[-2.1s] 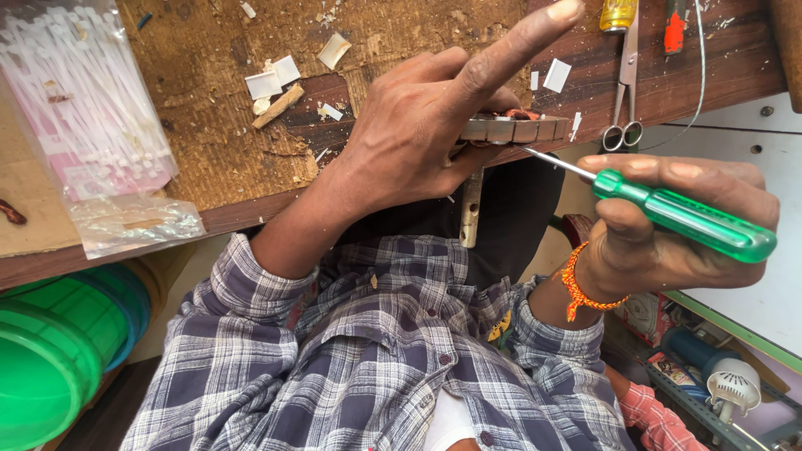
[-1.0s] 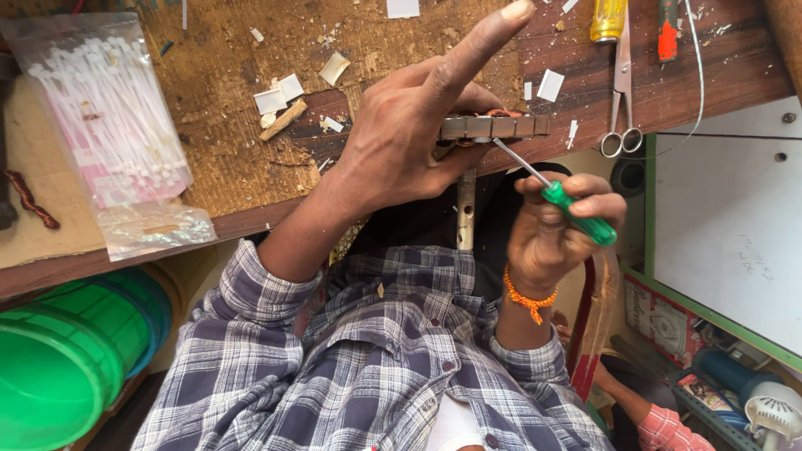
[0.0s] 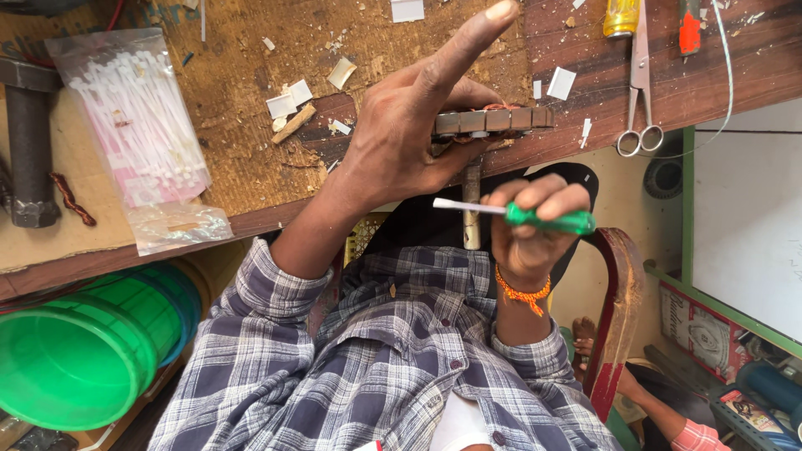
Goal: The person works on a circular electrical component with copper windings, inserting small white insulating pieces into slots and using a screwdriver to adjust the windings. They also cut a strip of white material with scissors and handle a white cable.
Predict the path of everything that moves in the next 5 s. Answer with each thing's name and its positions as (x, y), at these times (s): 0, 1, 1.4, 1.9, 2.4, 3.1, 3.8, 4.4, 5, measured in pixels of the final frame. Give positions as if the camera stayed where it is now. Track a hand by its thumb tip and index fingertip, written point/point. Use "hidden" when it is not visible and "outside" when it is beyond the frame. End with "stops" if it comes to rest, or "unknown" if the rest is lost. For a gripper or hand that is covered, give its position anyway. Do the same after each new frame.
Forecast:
round motor stator with copper windings: (491, 121) (452, 190) (450, 188) (450, 187) (452, 189) (449, 185) (457, 193) stops
green-handled screwdriver: (523, 215) (624, 282) (566, 250) (514, 224) (546, 188) (503, 117) (542, 222) (583, 330) (590, 313)
left hand: (499, 144)/(484, 18) (435, 223)/(480, 242) (432, 209)/(467, 220) (427, 202)/(453, 218) (428, 198)/(470, 221) (418, 201)/(445, 209) (451, 227)/(497, 207) (443, 214)/(495, 242) (442, 218)/(496, 254)
right hand: (524, 227)/(545, 206) (631, 308)/(623, 260) (503, 243)/(515, 216) (491, 219)/(486, 205) (493, 194)/(520, 184) (493, 120)/(494, 125) (703, 256)/(699, 253) (553, 319)/(592, 293) (547, 290)/(582, 277)

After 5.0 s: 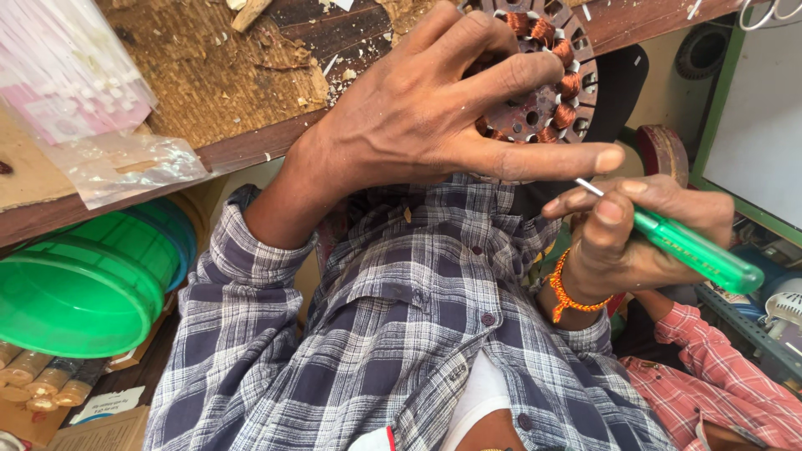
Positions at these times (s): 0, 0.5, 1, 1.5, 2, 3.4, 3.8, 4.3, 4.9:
green-handled screwdriver: (664, 233) (591, 246) (631, 232) (590, 228) (594, 219) (595, 231) (598, 230) (588, 207) (663, 201)
left hand: (489, 120)/(574, 171) (489, 114)/(576, 172) (484, 117)/(567, 164) (485, 115)/(569, 160) (493, 118)/(562, 159) (483, 116)/(555, 162) (483, 114)/(554, 165) (479, 112)/(549, 156) (473, 120)/(545, 164)
right hand: (615, 207)/(655, 189) (558, 241)/(597, 214) (610, 245)/(650, 204) (568, 234)/(591, 188) (573, 222)/(603, 185) (569, 226)/(586, 187) (570, 219)/(587, 184) (565, 208)/(584, 177) (608, 165)/(631, 143)

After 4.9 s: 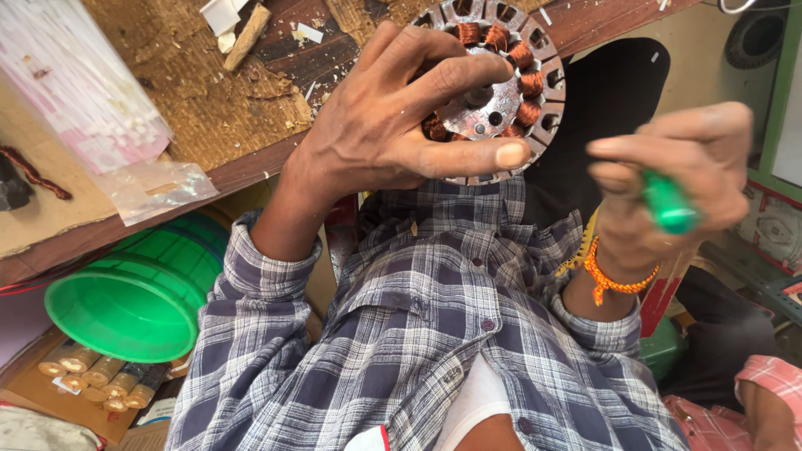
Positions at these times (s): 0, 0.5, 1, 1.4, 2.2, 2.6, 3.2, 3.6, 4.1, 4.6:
round motor stator with copper windings: (482, 91) (484, 87) (487, 85) (483, 82) outside outside outside outside outside outside
green-handled screwdriver: (659, 194) (564, 192) (575, 162) (730, 93) (632, 123) (634, 125) (645, 137) (650, 138) (650, 141) (616, 168)
left hand: (454, 126)/(516, 163) (462, 120)/(524, 177) (468, 125)/(523, 191) (468, 116)/(524, 157) outside outside outside (408, 17)/outside (426, 9)/outside (424, 15)/outside
right hand: (593, 160)/(622, 136) (545, 152)/(555, 136) (537, 148)/(567, 123) outside/(734, 90) (661, 106)/(634, 127) (660, 109)/(634, 125) (666, 125)/(637, 137) (670, 124)/(641, 137) (672, 123)/(639, 140) (657, 166)/(592, 154)

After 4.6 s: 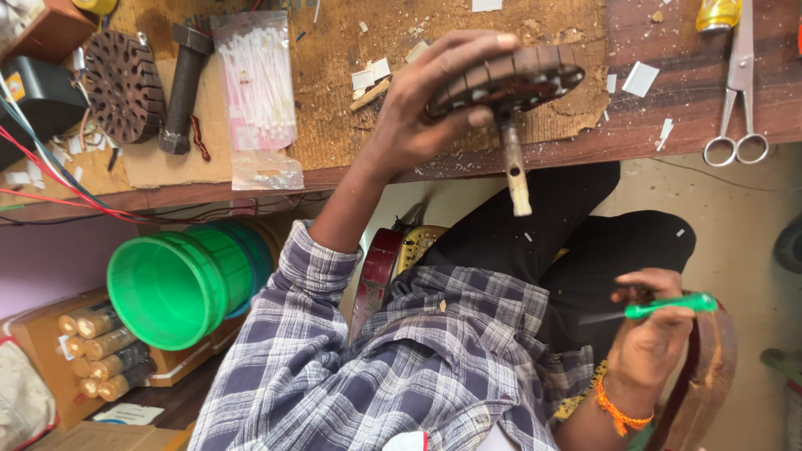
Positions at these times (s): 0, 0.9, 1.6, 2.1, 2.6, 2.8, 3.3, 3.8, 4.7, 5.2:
round motor stator with copper windings: (505, 85) (483, 79) (498, 79) (496, 82) (496, 92) (502, 100) (535, 138) (549, 155) (543, 152) (551, 155)
green-handled screwdriver: (649, 309) (638, 303) (534, 172) (532, 177) (522, 178) (510, 185) (544, 223) (545, 239) (699, 351) (752, 298)
left hand: (495, 121)/(500, 46) (461, 109)/(462, 36) (481, 112)/(484, 31) (476, 123)/(482, 45) (477, 132)/(486, 59) (485, 139)/(498, 68) (514, 175)/(547, 160) (516, 184)/(521, 138) (498, 168)/(526, 135) (511, 175)/(551, 158)
right hand: (692, 316)/(628, 291) (618, 290)/(638, 287) (515, 160)/(534, 164) (506, 168)/(534, 172) (498, 168)/(516, 171) (493, 175)/(499, 180) (519, 205)/(539, 222) (504, 228)/(520, 232) (688, 398)/(716, 351) (769, 320)/outside

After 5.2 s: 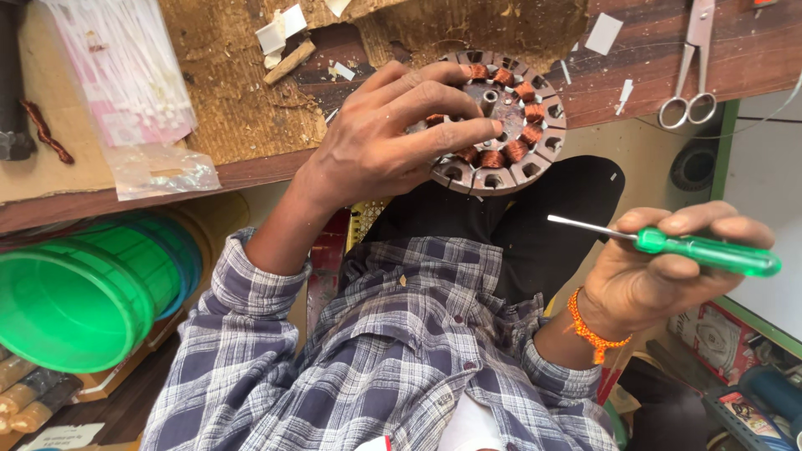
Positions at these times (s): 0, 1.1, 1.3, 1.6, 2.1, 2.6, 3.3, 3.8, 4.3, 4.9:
round motor stator with copper windings: (491, 121) (494, 122) (492, 121) (490, 122) (488, 123) (487, 121) (499, 83) (547, 194) (484, 141) (466, 31)
green-handled screwdriver: (664, 243) (655, 216) (629, 215) (620, 237) (596, 223) (641, 220) (564, 205) (593, 109) (574, 175) (601, 221)
left hand: (451, 142)/(494, 128) (463, 168)/(490, 132) (464, 168)/(488, 132) (462, 168)/(486, 133) (464, 166)/(485, 130) (460, 145)/(478, 130) (485, 115)/(462, 71) (516, 289)/(485, 191) (471, 151)/(474, 82) (456, 49)/outside
right hand: (678, 263)/(710, 224) (647, 225)/(737, 207) (627, 212)/(731, 207) (617, 237)/(724, 240) (594, 241)/(682, 233) (623, 205)/(630, 205) (514, 232)/(554, 157) (656, 112)/(577, 151) (604, 159)/(565, 157) (612, 226)/(613, 209)

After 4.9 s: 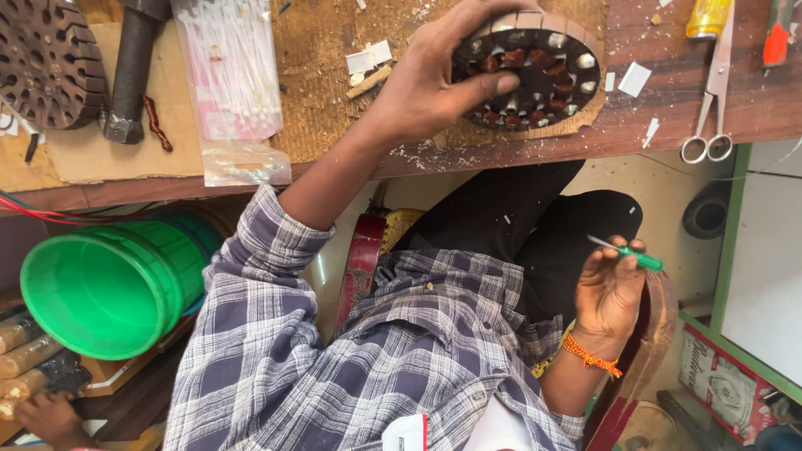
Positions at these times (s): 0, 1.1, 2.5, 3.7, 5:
round motor stator with copper windings: (526, 73) (542, 71) (570, 59) (541, 73) (540, 67)
green-handled screwdriver: (627, 253) (715, 113) (740, 8) outside (786, 128)
left hand: (515, 86)/(522, 6) (520, 83)/outside (560, 69)/(539, 1) (516, 89)/outside (505, 91)/outside
right hand: (638, 258)/(638, 243) (675, 131)/(735, 83) (750, 9)/(742, 10) outside outside/(780, 122)

